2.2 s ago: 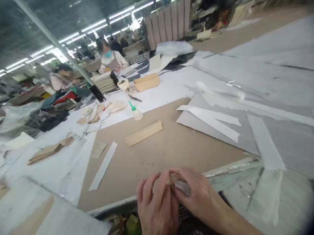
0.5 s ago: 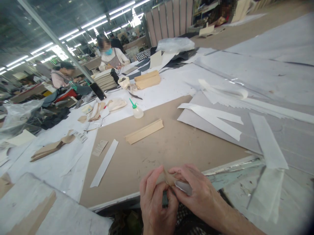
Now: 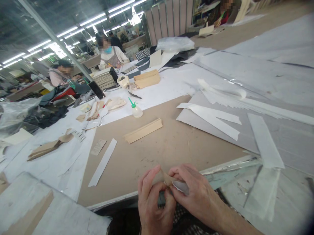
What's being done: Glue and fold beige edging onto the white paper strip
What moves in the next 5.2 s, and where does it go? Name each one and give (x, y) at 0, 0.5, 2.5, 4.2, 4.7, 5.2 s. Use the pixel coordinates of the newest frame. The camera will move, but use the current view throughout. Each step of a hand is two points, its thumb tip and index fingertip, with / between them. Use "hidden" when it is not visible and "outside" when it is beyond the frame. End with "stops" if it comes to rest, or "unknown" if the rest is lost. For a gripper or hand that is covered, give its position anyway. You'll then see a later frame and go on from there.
white paper strip with beige edging: (178, 186) (179, 186) (175, 223) (179, 205) (175, 202) (179, 198)
left hand: (161, 186)/(169, 188) (157, 187)/(159, 189) outside (167, 211)/(156, 191) (163, 202)/(158, 189) (158, 202)/(153, 186)
right hand: (179, 183)/(171, 179) (178, 188)/(172, 178) (170, 224)/(167, 208) (169, 197)/(168, 184) (163, 194)/(164, 184) (166, 189)/(169, 182)

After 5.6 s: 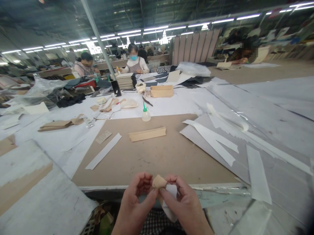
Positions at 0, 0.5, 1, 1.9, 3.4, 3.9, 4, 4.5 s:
left hand: (158, 188)/(153, 180) (158, 192)/(152, 182) (157, 191)/(151, 179) (158, 190)/(155, 182) (155, 198)/(152, 200) (155, 194)/(155, 198) (154, 193)/(155, 198) (154, 192)/(153, 201)

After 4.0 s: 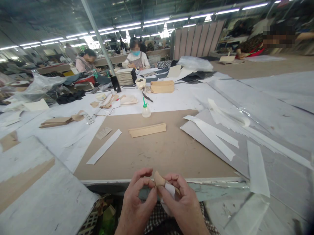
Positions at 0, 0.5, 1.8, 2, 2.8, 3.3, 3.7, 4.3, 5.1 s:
white paper strip with beige edging: (167, 194) (168, 193) (161, 173) (155, 166) (150, 165) (152, 169) stops
glue bottle with green nozzle: (146, 112) (146, 112) (146, 112) (146, 112) (156, 132) (170, 156) (163, 161) (154, 167) (150, 163)
left hand: (154, 186)/(155, 191) (155, 185)/(153, 193) (155, 159)/(149, 151) (148, 152)/(143, 147) (136, 147)/(135, 145) (132, 153)/(124, 146) (126, 156)/(129, 154) (126, 161)/(132, 157) (122, 161)/(127, 157)
right hand: (159, 185)/(162, 183) (161, 186)/(162, 183) (159, 150)/(158, 146) (157, 131)/(158, 131) unknown

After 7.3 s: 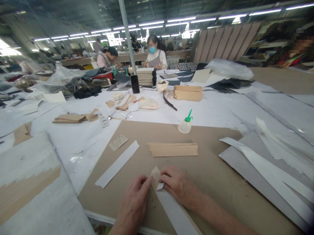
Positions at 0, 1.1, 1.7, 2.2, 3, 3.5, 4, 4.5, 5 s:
left hand: (143, 189)/(153, 178) (144, 190)/(153, 179) (152, 179)/(152, 181) (150, 178)/(152, 175) (148, 176)/(151, 172) (151, 177)/(152, 170) (149, 177)/(152, 169) (152, 177)/(151, 183) (150, 174)/(150, 177)

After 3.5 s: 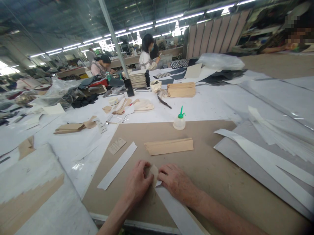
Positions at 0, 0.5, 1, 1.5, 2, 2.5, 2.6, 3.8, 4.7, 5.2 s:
left hand: (149, 175)/(149, 168) (147, 175)/(149, 167) (150, 175)/(150, 181) (148, 172)/(148, 175) (151, 175)/(148, 178) (149, 172)/(149, 176) (149, 173)/(148, 175) (151, 173)/(150, 177) (144, 169)/(142, 174) (120, 163)/(120, 175)

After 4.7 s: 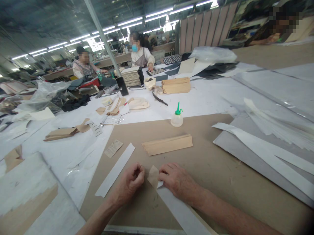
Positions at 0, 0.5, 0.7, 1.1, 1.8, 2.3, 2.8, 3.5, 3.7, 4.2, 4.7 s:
white paper strip with beige edging: (176, 207) (178, 208) (179, 207) (177, 208) (173, 206) (177, 209) (186, 218) (196, 230) (194, 217) (197, 218) (197, 216)
left hand: (143, 172)/(142, 177) (117, 168)/(118, 181) (132, 189)/(131, 187) (158, 219)/(169, 214) (162, 222)/(167, 221) (150, 208)/(151, 203) (180, 219)/(184, 195) (185, 228)/(186, 208) (179, 218)/(186, 206) (183, 201)/(187, 189) (211, 206)/(210, 191)
right hand: (162, 180)/(161, 181) (164, 179)/(160, 181) (166, 178)/(155, 173) (166, 180)/(160, 175) (160, 194)/(150, 187) (191, 213)/(190, 193) outside outside (224, 220)/(218, 213) (221, 216)/(209, 201) (248, 224)/(228, 200)

